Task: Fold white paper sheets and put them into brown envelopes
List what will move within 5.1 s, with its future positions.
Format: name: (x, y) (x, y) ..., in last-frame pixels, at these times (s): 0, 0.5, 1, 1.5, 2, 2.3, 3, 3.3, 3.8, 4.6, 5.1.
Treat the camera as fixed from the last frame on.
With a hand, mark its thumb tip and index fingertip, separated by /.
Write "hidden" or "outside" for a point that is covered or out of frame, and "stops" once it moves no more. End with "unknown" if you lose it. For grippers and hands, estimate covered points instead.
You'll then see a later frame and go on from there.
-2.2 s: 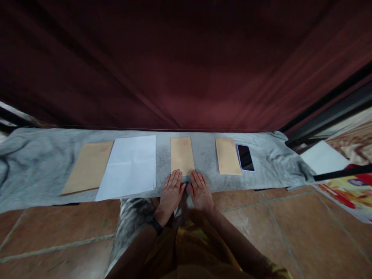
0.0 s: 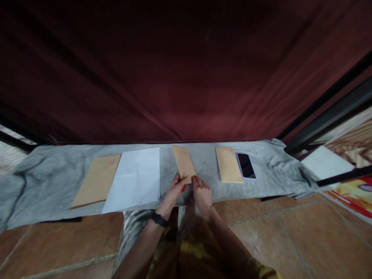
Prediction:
left hand: (188, 177)/(188, 178) (193, 181)/(192, 181) (190, 186)/(186, 178) (186, 188)/(183, 180) (183, 186)/(180, 178) (180, 187)/(180, 179) (192, 202)/(187, 185) (194, 201)/(190, 185) (195, 202)/(193, 188) (193, 204)/(187, 188) (199, 205)/(194, 187)
right hand: (197, 186)/(192, 177) (195, 182)/(194, 183) (193, 183)/(194, 185) (200, 182)/(203, 182) (195, 190)/(192, 181) (191, 194)/(188, 184) (195, 196)/(194, 183) (199, 197)/(197, 183) (195, 191)/(193, 181) (194, 191)/(195, 177) (197, 192)/(197, 179)

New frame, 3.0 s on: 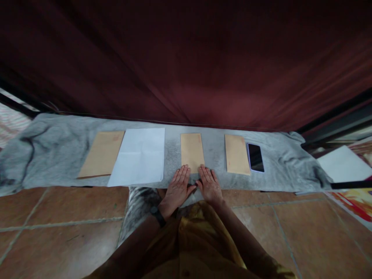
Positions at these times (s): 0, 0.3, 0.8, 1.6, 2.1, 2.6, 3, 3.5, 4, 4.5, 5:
left hand: (194, 186)/(191, 170) (196, 186)/(194, 170) (198, 187)/(197, 173) (195, 188)/(190, 172) (200, 190)/(197, 172) (197, 190)/(198, 172) (195, 189)/(192, 171) (192, 184)/(189, 170) (190, 171)/(193, 162) (193, 161)/(191, 164) (195, 178)/(197, 177)
right hand: (198, 181)/(199, 168) (201, 182)/(201, 169) (199, 177)/(197, 166) (197, 176)/(199, 163) (200, 178)/(202, 165) (199, 182)/(198, 170) (200, 182)/(200, 170) (206, 170)/(205, 164) (204, 165)/(203, 163) (200, 167)/(198, 166) (201, 172)/(200, 167)

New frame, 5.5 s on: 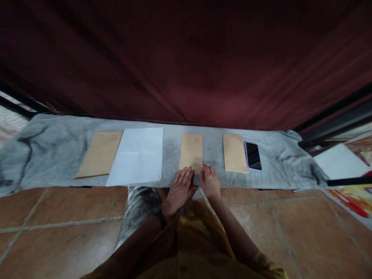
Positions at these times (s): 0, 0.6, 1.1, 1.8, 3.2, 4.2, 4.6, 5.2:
left hand: (193, 186)/(194, 172) (188, 188)/(186, 172) (194, 186)/(194, 172) (186, 186)/(188, 171) (184, 170)/(182, 172) (193, 177)/(191, 183) (192, 178)/(191, 183) (200, 172)/(200, 179)
right hand: (200, 173)/(199, 166) (195, 183)/(196, 171) (199, 183)/(199, 172) (189, 186)/(191, 172) (197, 185)/(199, 172) (197, 176)/(198, 176) (207, 175)/(205, 173) (201, 178)/(196, 168)

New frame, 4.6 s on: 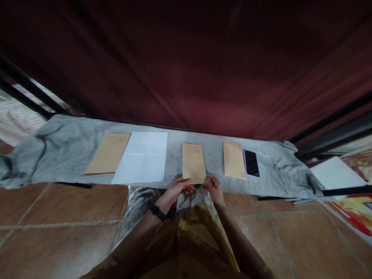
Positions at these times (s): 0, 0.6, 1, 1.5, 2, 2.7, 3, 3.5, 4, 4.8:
brown envelope: (194, 163) (196, 157) (201, 153) (194, 160) (196, 160) (235, 155) (235, 157) stops
left hand: (194, 179)/(193, 185) (202, 174)/(201, 181) (200, 174)/(197, 175) (196, 180)/(195, 177) (193, 176)/(190, 174) (227, 168)/(226, 164) (227, 170)/(225, 166) (224, 168)/(224, 163) (225, 170)/(227, 168) (127, 176)/(114, 171)
right hand: (207, 178)/(206, 177) (202, 180)/(198, 170) (206, 170)/(205, 171) (202, 174)/(203, 178) (208, 173)/(209, 175) (246, 170)/(245, 172) (248, 172)/(247, 175) (248, 175)/(247, 175) (248, 176)/(247, 175) (171, 177)/(170, 176)

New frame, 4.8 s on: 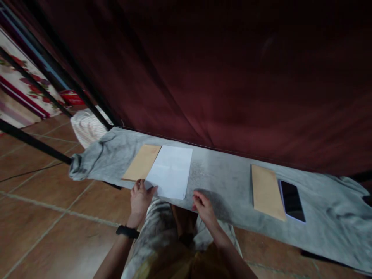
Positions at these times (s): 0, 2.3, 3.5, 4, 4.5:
white paper sheet: (170, 170) (226, 180) (217, 181) stops
left hand: (154, 186)/(144, 179) (216, 159)/(212, 159) (189, 197)/(204, 188) (190, 195)/(206, 187) (198, 196)/(202, 187)
right hand: (194, 196)/(192, 194) (244, 169)/(243, 169) (242, 210)/(232, 196) (244, 210)/(234, 194) (238, 204)/(233, 196)

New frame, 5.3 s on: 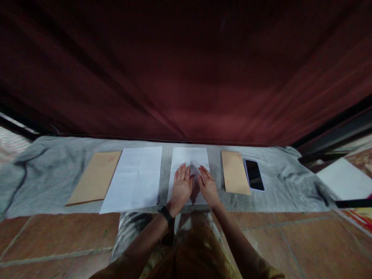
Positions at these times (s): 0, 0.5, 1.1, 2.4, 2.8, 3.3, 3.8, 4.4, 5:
left hand: (189, 180)/(189, 168) (189, 177)/(190, 166) (190, 171)/(187, 161) (191, 187)/(190, 175) (187, 192)/(186, 179) (194, 174)/(192, 164) (188, 162)/(187, 154) (186, 192)/(188, 180) (182, 205)/(186, 193)
right hand: (200, 178)/(197, 168) (192, 170)/(190, 163) (190, 160)/(190, 153) (197, 183)/(196, 173) (197, 184)/(196, 173) (197, 183)/(196, 173) (196, 183)/(196, 173) (197, 183)/(196, 173) (206, 205)/(204, 192)

